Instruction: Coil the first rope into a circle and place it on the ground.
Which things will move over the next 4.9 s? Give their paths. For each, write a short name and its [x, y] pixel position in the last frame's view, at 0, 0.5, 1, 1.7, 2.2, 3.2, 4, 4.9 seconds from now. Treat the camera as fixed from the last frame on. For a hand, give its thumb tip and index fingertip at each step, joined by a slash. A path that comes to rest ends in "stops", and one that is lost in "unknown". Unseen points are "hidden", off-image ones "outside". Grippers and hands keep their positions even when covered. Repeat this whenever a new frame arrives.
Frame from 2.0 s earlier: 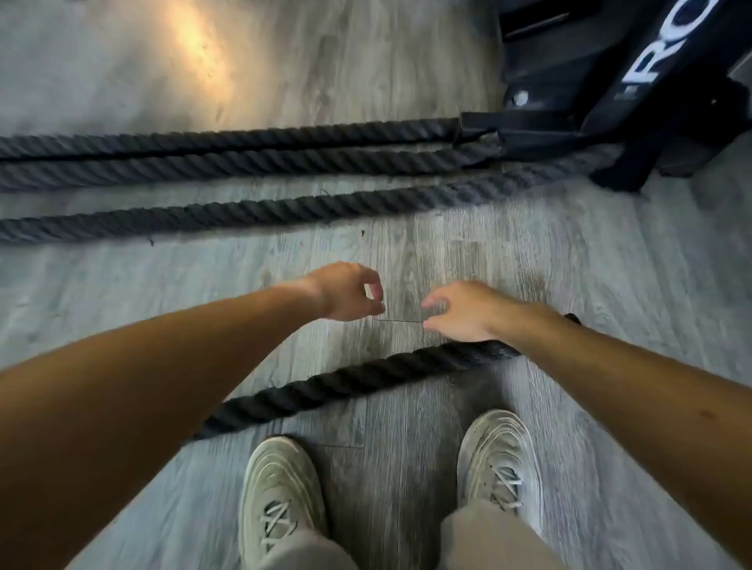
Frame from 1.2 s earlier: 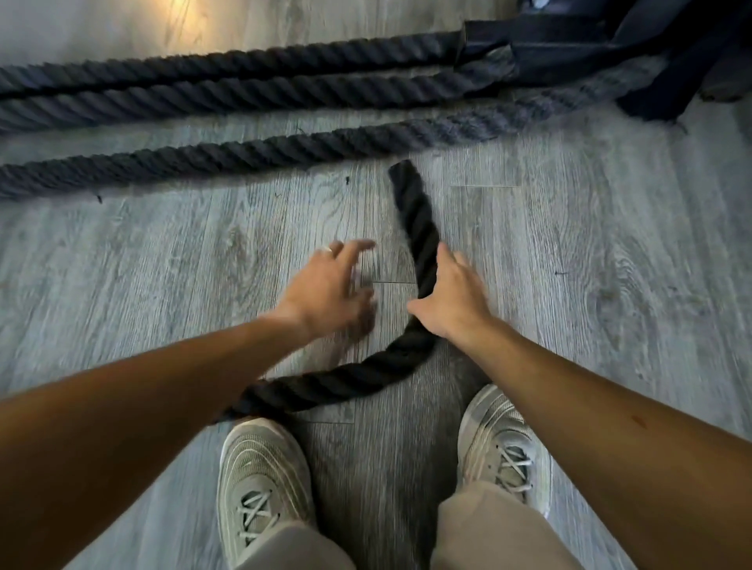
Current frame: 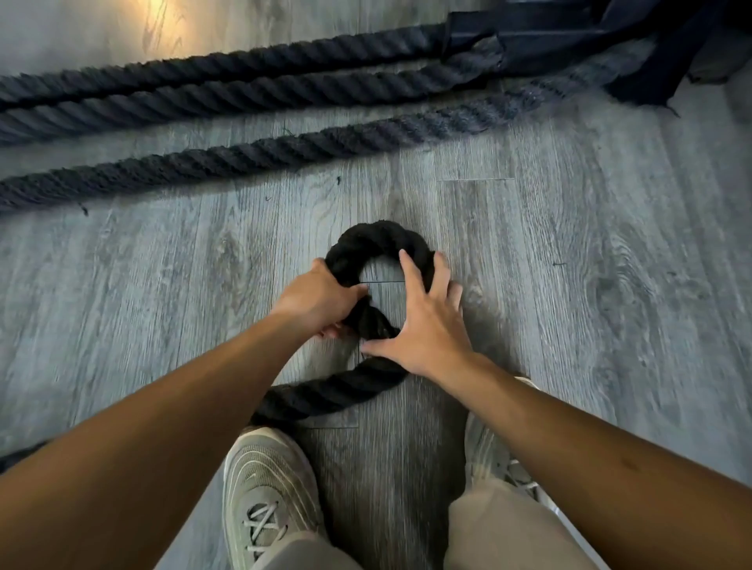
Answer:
thick black battle rope: [378, 323] [381, 304] [366, 333] [376, 341] [375, 365] [390, 347] [391, 363] [379, 367]
left hand: [365, 286]/[328, 277] [344, 256]/[324, 251] [342, 294]/[305, 307] [332, 271]/[303, 259] [381, 315]/[377, 229] [388, 270]/[382, 216] [378, 273]/[359, 211] [348, 269]/[319, 215]
right hand: [359, 348]/[407, 250] [393, 319]/[419, 222] [367, 311]/[446, 271] [364, 288]/[397, 211] [376, 323]/[436, 259] [400, 287]/[422, 227] [390, 290]/[415, 218] [389, 294]/[385, 219]

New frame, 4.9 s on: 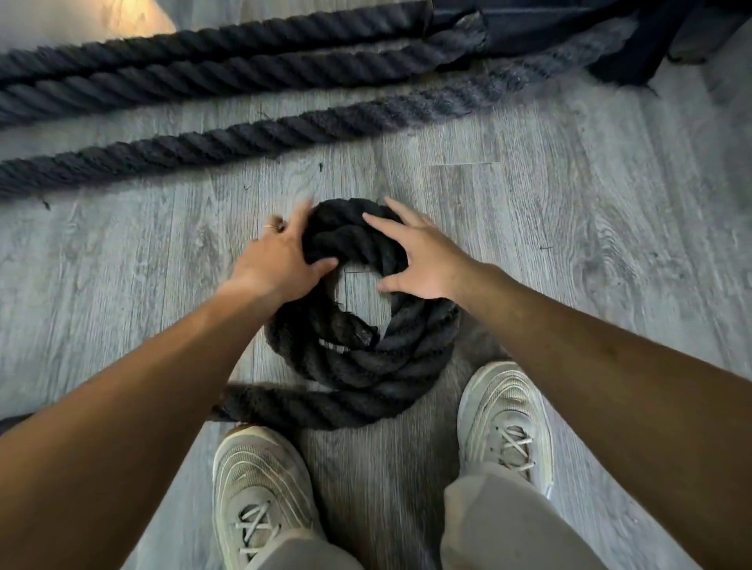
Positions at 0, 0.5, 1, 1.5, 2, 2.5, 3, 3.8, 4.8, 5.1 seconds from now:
thick black battle rope: [370, 358] [371, 324] [374, 314] [365, 318] [363, 317] [367, 319] [364, 321] [361, 321] [353, 329] [361, 321]
left hand: [335, 260]/[302, 204] [326, 264]/[274, 226] [350, 249]/[319, 192] [313, 292]/[254, 262] [312, 250]/[267, 237] [314, 290]/[269, 278] [310, 254]/[295, 202] [308, 245]/[301, 198] [325, 243]/[297, 190] [321, 243]/[276, 197]
right hand: [378, 285]/[372, 207] [391, 276]/[428, 210] [398, 265]/[449, 216] [398, 249]/[410, 189] [396, 308]/[454, 265] [410, 240]/[404, 183] [409, 305]/[442, 266] [396, 296]/[430, 261] [370, 302]/[413, 248] [382, 279]/[402, 220]

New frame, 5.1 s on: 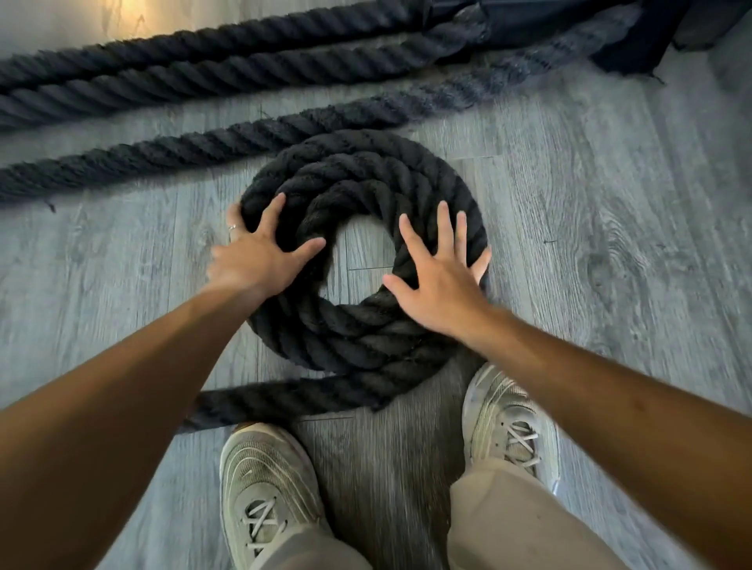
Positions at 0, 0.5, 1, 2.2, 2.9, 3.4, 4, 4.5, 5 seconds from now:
thick black battle rope: [364, 317] [369, 321] [369, 317] [364, 294] [360, 291] [362, 295] [358, 286] [361, 287] [362, 296]
left hand: [323, 241]/[277, 196] [320, 243]/[275, 203] [318, 247]/[268, 216] [291, 306]/[250, 288] [249, 252]/[233, 225] [245, 248]/[213, 230] [260, 284]/[221, 256] [230, 227]/[212, 209] [252, 306]/[220, 301]
right hand: [385, 276]/[404, 216] [405, 266]/[437, 218] [421, 262]/[427, 212] [422, 230]/[407, 199] [406, 268]/[409, 225] [408, 289]/[421, 254] [436, 235]/[424, 207] [456, 259]/[496, 227] [461, 199]/[482, 161]

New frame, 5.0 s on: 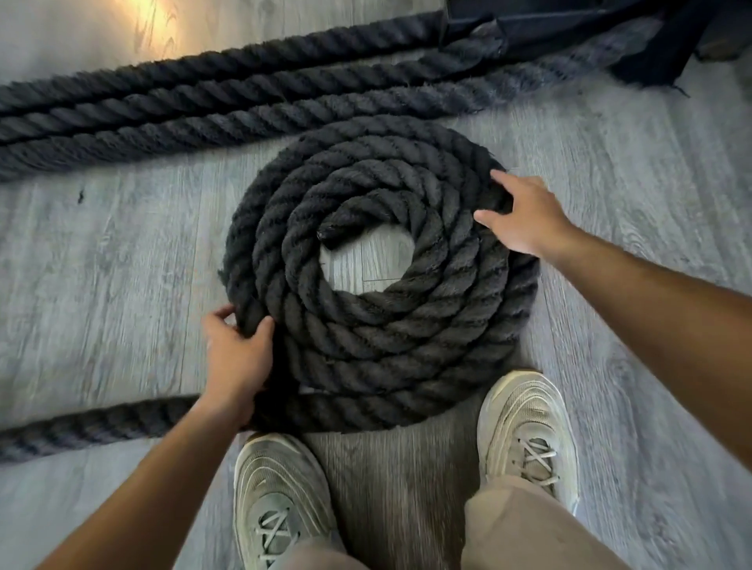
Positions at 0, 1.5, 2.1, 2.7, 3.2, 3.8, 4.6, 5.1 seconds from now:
thick black battle rope: [376, 306] [373, 310] [380, 312] [387, 310] [386, 310] [394, 309] [397, 286] [399, 289]
left hand: [267, 314]/[237, 309] [239, 236]/[218, 225] [243, 262]/[221, 253] [265, 309]/[248, 300] [237, 232]/[220, 213] [275, 323]/[228, 300] [276, 321]/[243, 298] [250, 240]/[226, 218]
right hand: [476, 211]/[498, 172] [500, 264]/[504, 271] [510, 262]/[522, 265] [509, 194]/[523, 201] [515, 292]/[533, 276] [533, 218]/[547, 220] [538, 196]/[549, 185] [539, 294]/[571, 278]

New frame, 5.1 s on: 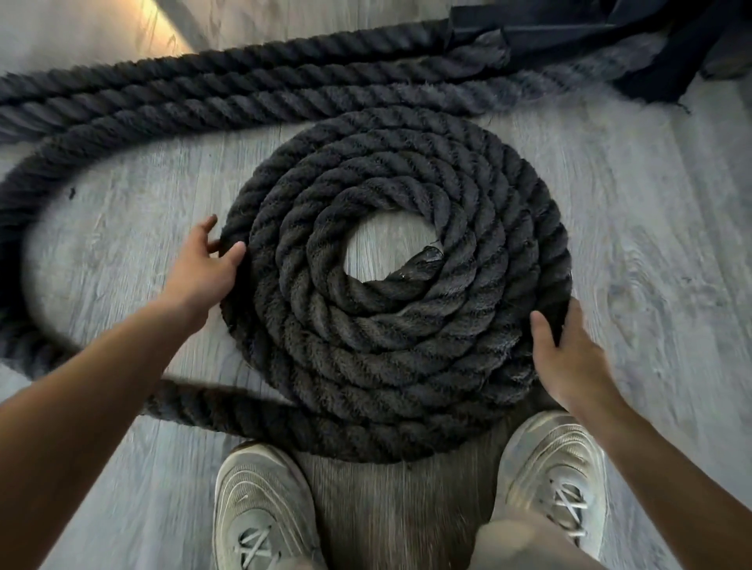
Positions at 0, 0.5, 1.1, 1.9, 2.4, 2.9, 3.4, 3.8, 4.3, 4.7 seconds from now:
thick black battle rope: [394, 300] [395, 305] [377, 301] [382, 305] [396, 297] [385, 300] [388, 296] [424, 298] [570, 306] [639, 276]
left hand: [243, 245]/[220, 221] [261, 335]/[247, 290] [242, 252]/[249, 224] [251, 284]/[241, 255] [268, 307]/[250, 270] [262, 269]/[250, 238] [274, 293]/[246, 267] [299, 307]/[270, 290] [366, 268]/[346, 262] [400, 267]/[363, 224]
right hand: [537, 310]/[570, 295] [536, 206]/[551, 187] [539, 320]/[563, 314] [552, 292]/[566, 291] [563, 242]/[569, 241] [558, 322]/[581, 310] [566, 272]/[570, 258] [583, 254]/[608, 226] [555, 312]/[601, 291] [622, 292]/[649, 258]

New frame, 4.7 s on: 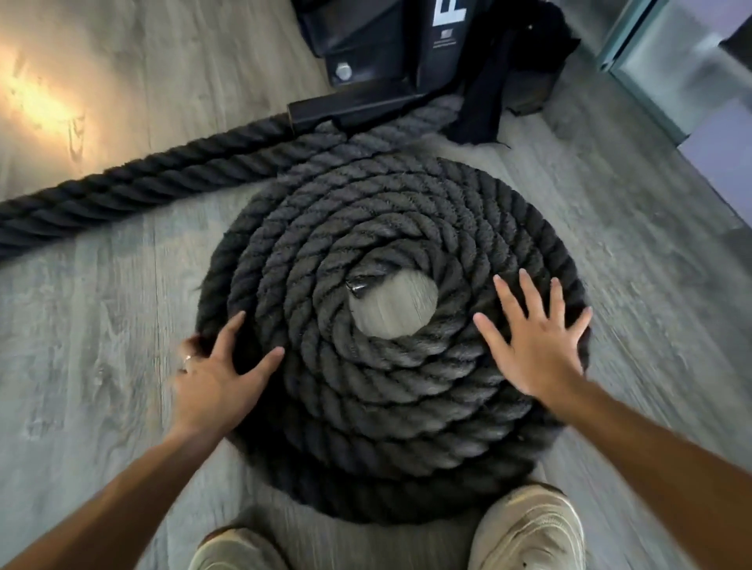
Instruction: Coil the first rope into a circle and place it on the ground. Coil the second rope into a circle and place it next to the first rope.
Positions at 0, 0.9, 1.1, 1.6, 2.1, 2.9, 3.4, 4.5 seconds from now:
thick black battle rope: [394, 347] [475, 306] [520, 282] [555, 266] [571, 257] [534, 237] stops
thick black battle rope: [170, 172] [170, 172] [170, 172] [170, 172] [170, 172] [170, 172] [234, 247] [306, 523]
left hand: [281, 348]/[242, 314] [358, 307]/[325, 305] [430, 344]/[414, 363] [451, 300]/[443, 272] [422, 304]/[424, 277] [196, 216]/[177, 173] [211, 270]/[172, 259] [302, 410]/[276, 388]
right hand: [483, 316]/[502, 277] [518, 325]/[524, 287] [603, 287]/[600, 261] [501, 329]/[525, 284] [536, 306]/[545, 284] [328, 190]/[312, 139] [354, 234]/[347, 216] [352, 399]/[301, 363]

